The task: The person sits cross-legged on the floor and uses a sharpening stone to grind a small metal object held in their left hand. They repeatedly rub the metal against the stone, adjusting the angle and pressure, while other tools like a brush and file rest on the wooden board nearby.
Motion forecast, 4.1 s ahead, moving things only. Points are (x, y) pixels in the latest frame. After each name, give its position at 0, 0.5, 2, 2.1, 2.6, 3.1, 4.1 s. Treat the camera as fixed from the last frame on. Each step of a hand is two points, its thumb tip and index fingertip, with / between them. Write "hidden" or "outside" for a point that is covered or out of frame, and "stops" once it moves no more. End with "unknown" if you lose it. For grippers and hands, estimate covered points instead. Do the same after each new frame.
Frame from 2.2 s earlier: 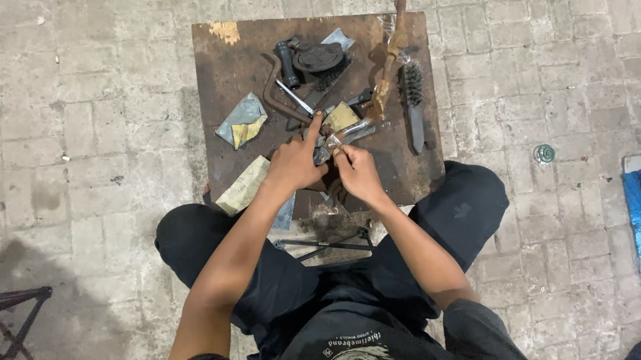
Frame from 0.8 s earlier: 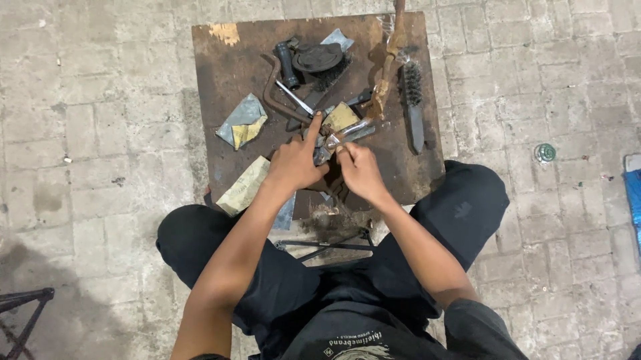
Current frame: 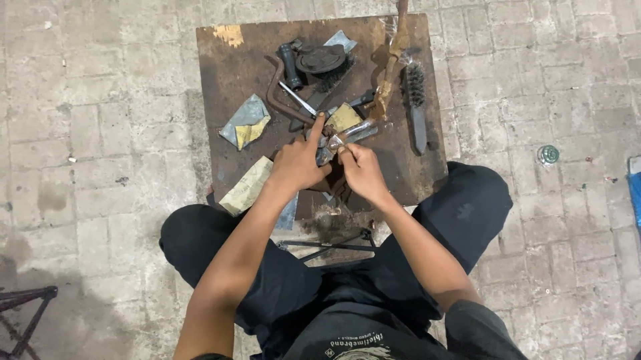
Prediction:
right hand: (345, 149)/(341, 166) (345, 152)/(340, 167) (346, 151)/(343, 168) (352, 149)/(348, 164) (347, 149)/(348, 164) (348, 144)/(349, 163) (343, 140)/(348, 154)

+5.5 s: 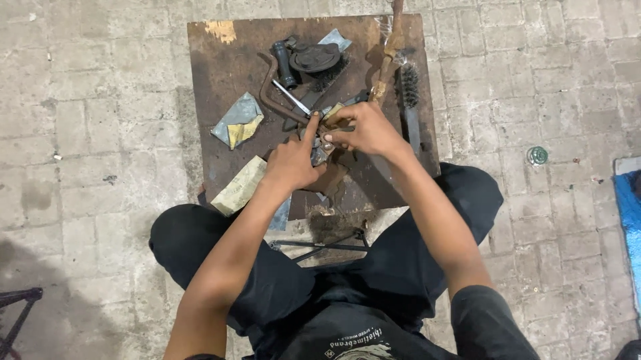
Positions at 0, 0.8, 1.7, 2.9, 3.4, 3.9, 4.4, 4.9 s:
small brown sandpaper piece: (329, 130) (331, 128) (344, 113) (350, 120) (341, 122) (340, 122) (343, 126) (342, 130)
left hand: (322, 164)/(312, 116) (319, 163)/(310, 114) (314, 154)/(301, 106) (321, 154)/(309, 108) (321, 155)/(307, 108) (320, 156)/(308, 109) (322, 158)/(311, 112) (324, 162)/(313, 114)
right hand: (330, 139)/(328, 127) (323, 133)/(325, 127) (348, 115)/(349, 115) (347, 119)/(344, 119) (343, 137)/(339, 120) (341, 143)/(336, 122) (345, 148)/(339, 124) (347, 153)/(341, 125)

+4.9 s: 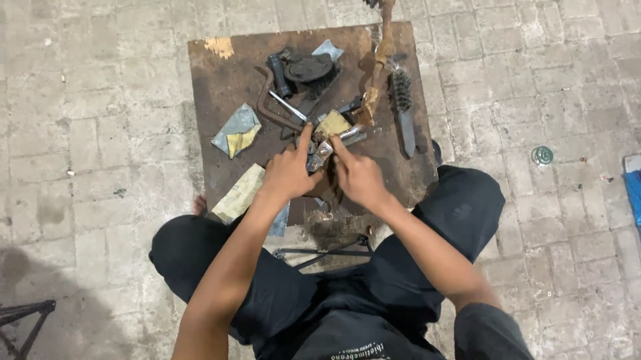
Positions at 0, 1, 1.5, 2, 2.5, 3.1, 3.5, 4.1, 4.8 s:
small brown sandpaper piece: (334, 139) (335, 139) (336, 140) (334, 141) (346, 136) (341, 136) (349, 135) (363, 132) (362, 130)
right hand: (340, 161)/(333, 135) (341, 162)/(333, 135) (339, 162)/(334, 139) (339, 163)/(333, 139) (350, 155)/(344, 135) (343, 153)/(339, 135) (354, 156)/(347, 135) (355, 153)/(362, 132) (360, 153)/(364, 128)

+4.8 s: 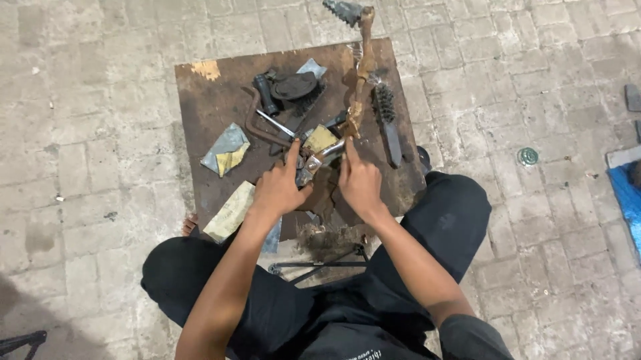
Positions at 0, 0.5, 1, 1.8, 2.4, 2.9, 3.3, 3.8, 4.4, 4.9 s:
small brown sandpaper piece: (349, 140) (343, 136) (328, 146) (319, 154) (320, 159) (321, 159) (318, 158) (327, 156) (324, 177) (326, 195)
right hand: (347, 162)/(349, 137) (341, 158)/(343, 134) (337, 165)/(328, 142) (327, 168)/(315, 152) (327, 169)/(315, 155) (323, 168)/(315, 159) (323, 171)/(316, 160) (337, 159)/(326, 152) (323, 194)/(316, 185) (336, 208)/(326, 200)

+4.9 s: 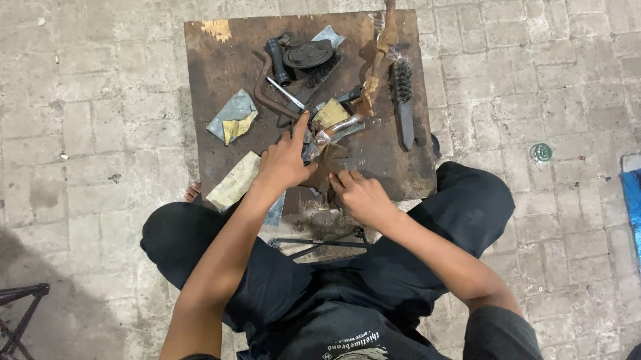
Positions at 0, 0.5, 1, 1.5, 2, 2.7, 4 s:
small brown sandpaper piece: (335, 174) (339, 164) (326, 169) (336, 180) (330, 165) (334, 172) (326, 127)
right hand: (343, 188)/(333, 179) (352, 168)/(341, 164) (334, 184)/(323, 178) (344, 191)/(334, 188) (335, 172)/(326, 163) (343, 181)/(332, 179) (327, 133)/(328, 133)

